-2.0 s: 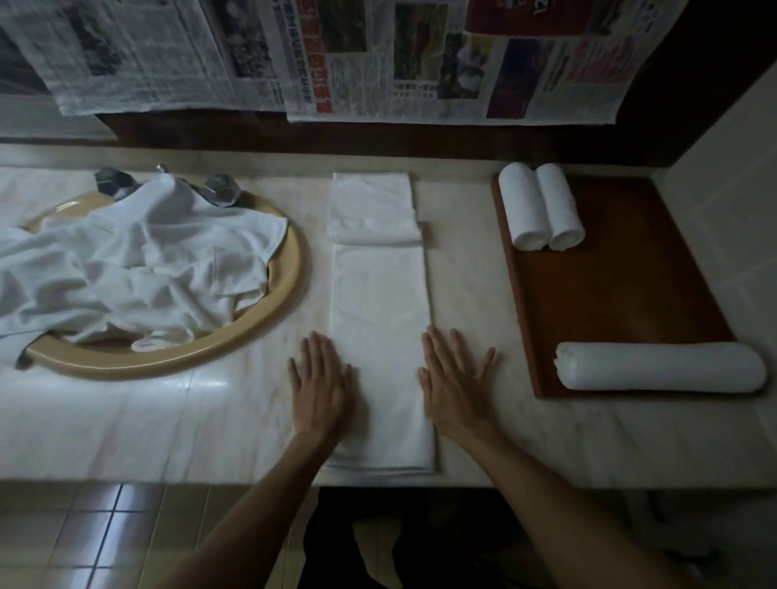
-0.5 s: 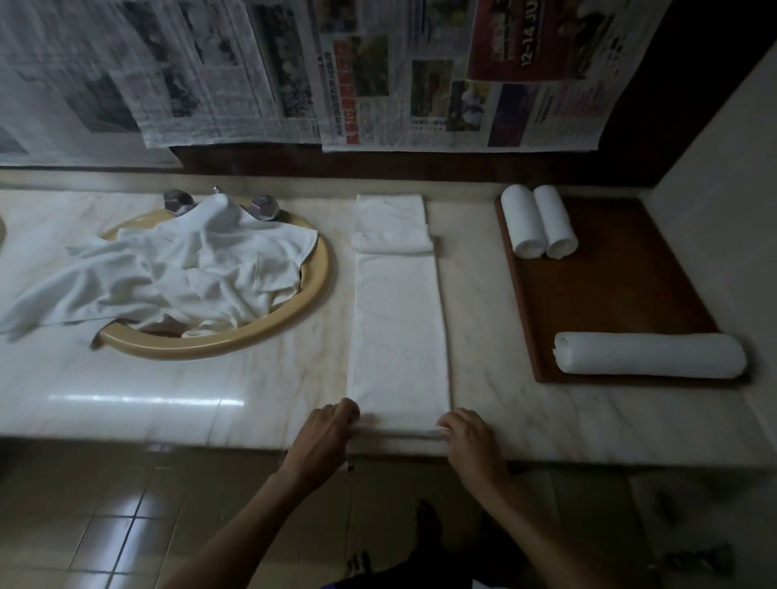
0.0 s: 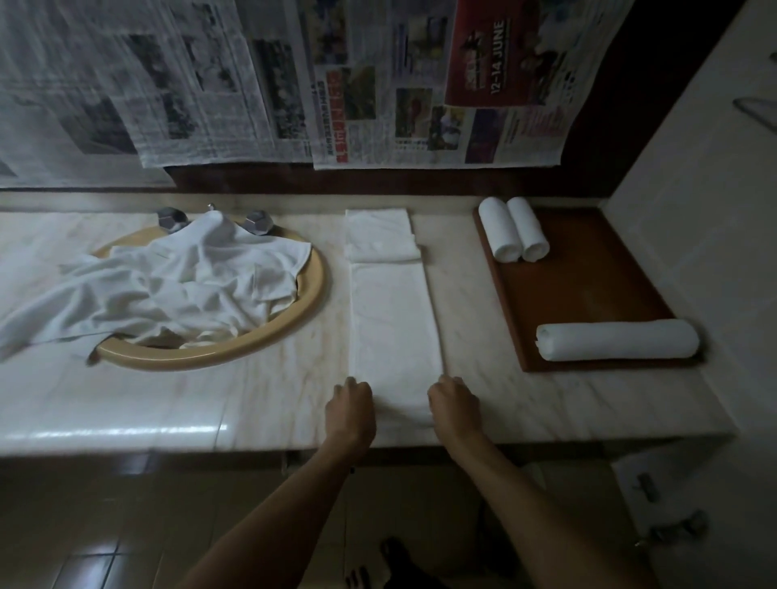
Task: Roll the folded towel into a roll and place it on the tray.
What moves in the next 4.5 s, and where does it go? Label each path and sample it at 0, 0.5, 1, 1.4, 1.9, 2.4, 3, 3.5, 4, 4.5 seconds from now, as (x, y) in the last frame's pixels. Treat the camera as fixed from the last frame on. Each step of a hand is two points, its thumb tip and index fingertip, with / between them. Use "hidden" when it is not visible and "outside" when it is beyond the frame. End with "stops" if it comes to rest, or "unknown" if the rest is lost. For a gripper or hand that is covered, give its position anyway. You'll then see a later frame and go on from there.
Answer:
left hand: (358, 400)/(361, 400) (372, 446)/(375, 436) (371, 431)/(374, 430) (367, 439)/(377, 429) (358, 465)/(370, 431) (362, 409)/(363, 392) (370, 413)/(379, 411) (372, 432)/(377, 424) (367, 430)/(370, 411) (369, 395)/(371, 386)
right hand: (441, 393)/(434, 397) (428, 442)/(428, 432) (428, 420)/(429, 426) (425, 424)/(426, 424) (430, 429)/(424, 423) (426, 403)/(422, 402) (426, 390)/(419, 393) (412, 442)/(413, 425) (410, 418)/(408, 412) (414, 390)/(413, 390)

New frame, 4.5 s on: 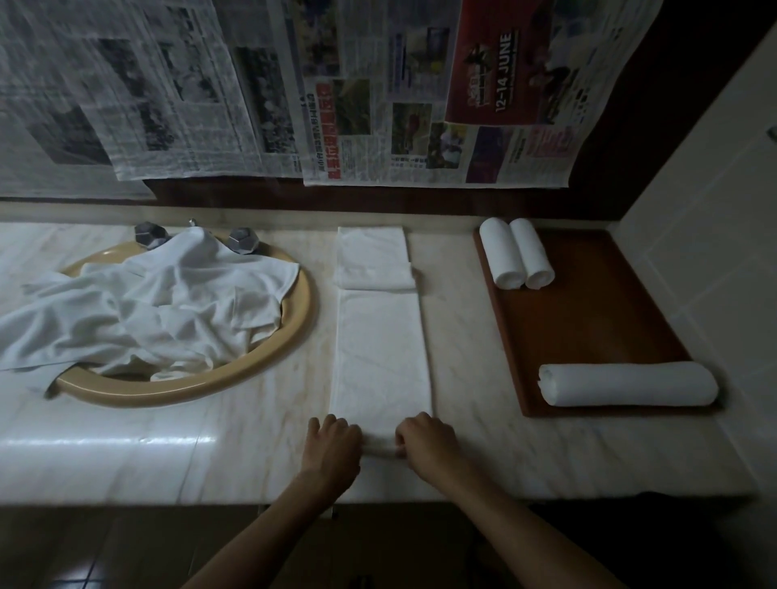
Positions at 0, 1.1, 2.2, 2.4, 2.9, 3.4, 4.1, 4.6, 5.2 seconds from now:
white hand towel: (380, 344) (378, 354) (379, 353) (379, 354) (378, 356) (379, 361) (377, 354) (379, 361) (379, 373)
left hand: (354, 441)/(356, 429) (375, 492)/(378, 470) (371, 474)/(383, 460) (379, 494)/(385, 475) (365, 476)/(378, 471) (366, 494)/(377, 477) (368, 481)/(380, 464) (377, 486)/(380, 471) (364, 505)/(377, 478)
right hand: (404, 435)/(403, 435) (395, 472)/(387, 461) (396, 471)/(391, 457) (393, 464)/(388, 448) (402, 481)/(392, 458) (395, 487)/(387, 466) (392, 464)/(387, 455) (396, 500)/(389, 470) (395, 488)/(385, 467)

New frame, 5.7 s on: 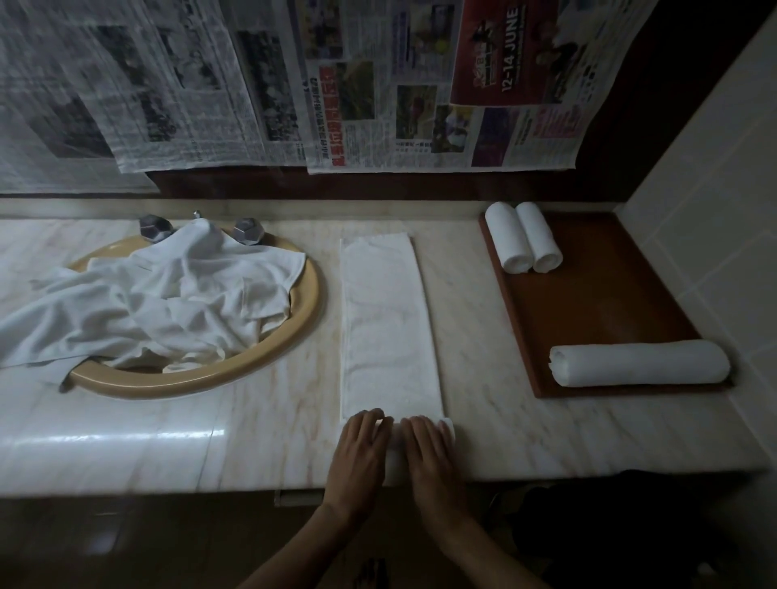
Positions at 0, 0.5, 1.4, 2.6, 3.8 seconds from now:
white hand towel: (388, 346) (388, 357) (388, 374) (382, 382) (382, 401)
left hand: (393, 467)/(393, 431) (387, 469)/(386, 437) (382, 498)/(380, 456) (385, 525)/(378, 452) (364, 489)/(372, 460)
right hand: (413, 451)/(409, 423) (422, 471)/(408, 438) (413, 475)/(397, 444) (412, 467)/(394, 437) (405, 498)/(395, 454)

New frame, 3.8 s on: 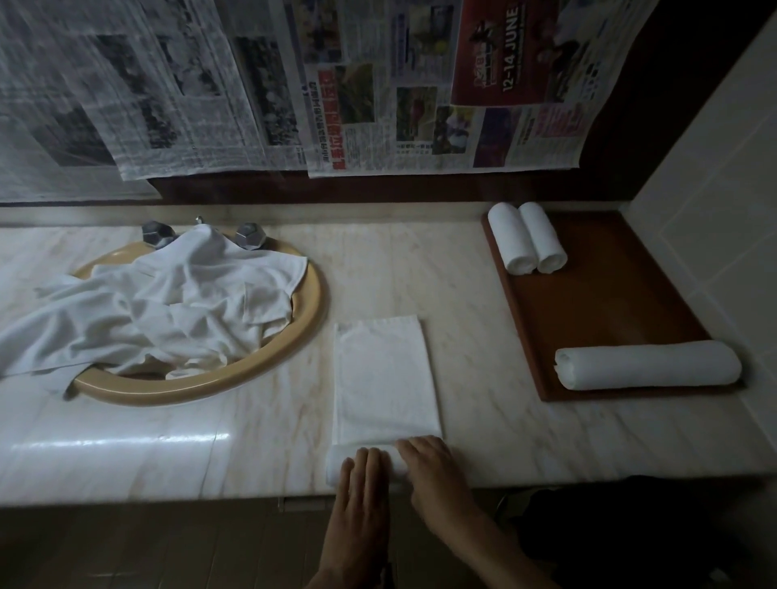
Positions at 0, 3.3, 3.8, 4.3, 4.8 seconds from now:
white hand towel: (385, 407) hidden hidden hidden (587, 226)

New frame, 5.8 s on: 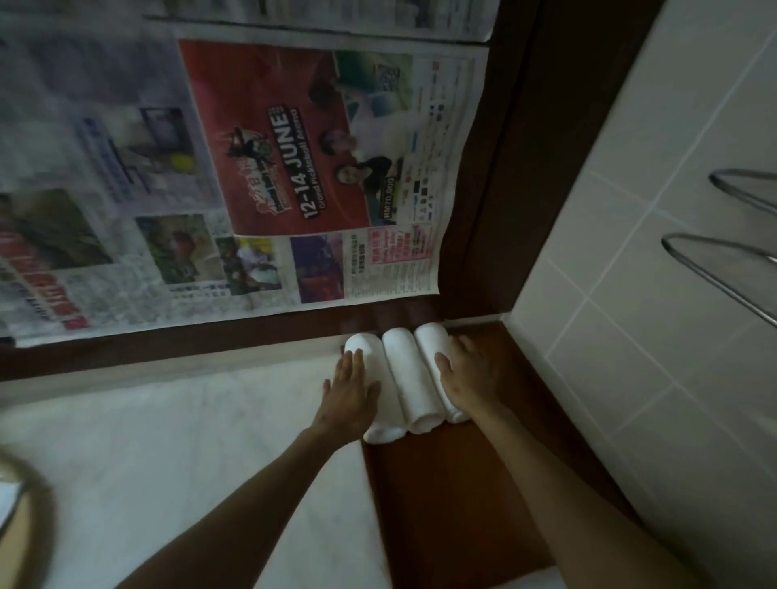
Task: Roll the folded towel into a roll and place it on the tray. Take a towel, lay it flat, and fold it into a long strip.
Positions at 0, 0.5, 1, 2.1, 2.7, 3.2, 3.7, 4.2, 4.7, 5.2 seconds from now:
left hand: (375, 379)/(356, 349) outside/(20, 527) outside outside outside outside outside outside outside outside
right hand: (438, 353)/(452, 338) (64, 532)/(31, 537) outside (214, 587)/(257, 514) outside outside outside outside outside outside

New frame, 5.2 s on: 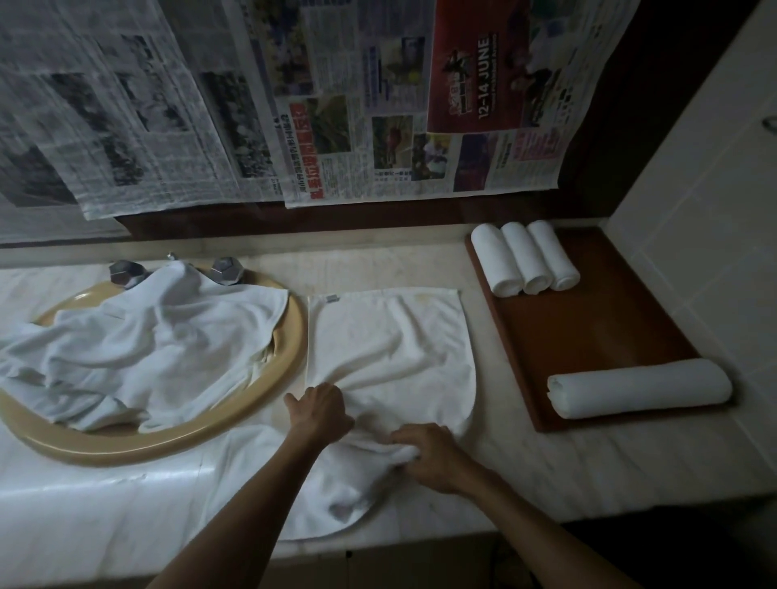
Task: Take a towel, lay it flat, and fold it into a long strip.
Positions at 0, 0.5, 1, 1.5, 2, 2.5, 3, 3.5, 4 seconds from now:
white hand towel: (364, 407) (392, 427) (401, 428) (401, 429) (402, 430) (392, 437) (397, 433) (406, 422) (399, 399)
left hand: (348, 416)/(335, 407) (366, 425)/(343, 389) (354, 451)/(335, 407) (363, 461)/(361, 476) (390, 480)/(388, 475) (348, 464)/(343, 447) (388, 450)/(375, 412) (386, 439)/(375, 400) (362, 380)/(352, 367)
right hand: (393, 466)/(384, 447) (467, 511)/(452, 509) (419, 466)/(441, 405) (403, 448)/(434, 402) (398, 446)/(428, 399) (398, 442)/(430, 398) (407, 502)/(419, 470) (429, 508)/(435, 467) (447, 380)/(457, 368)

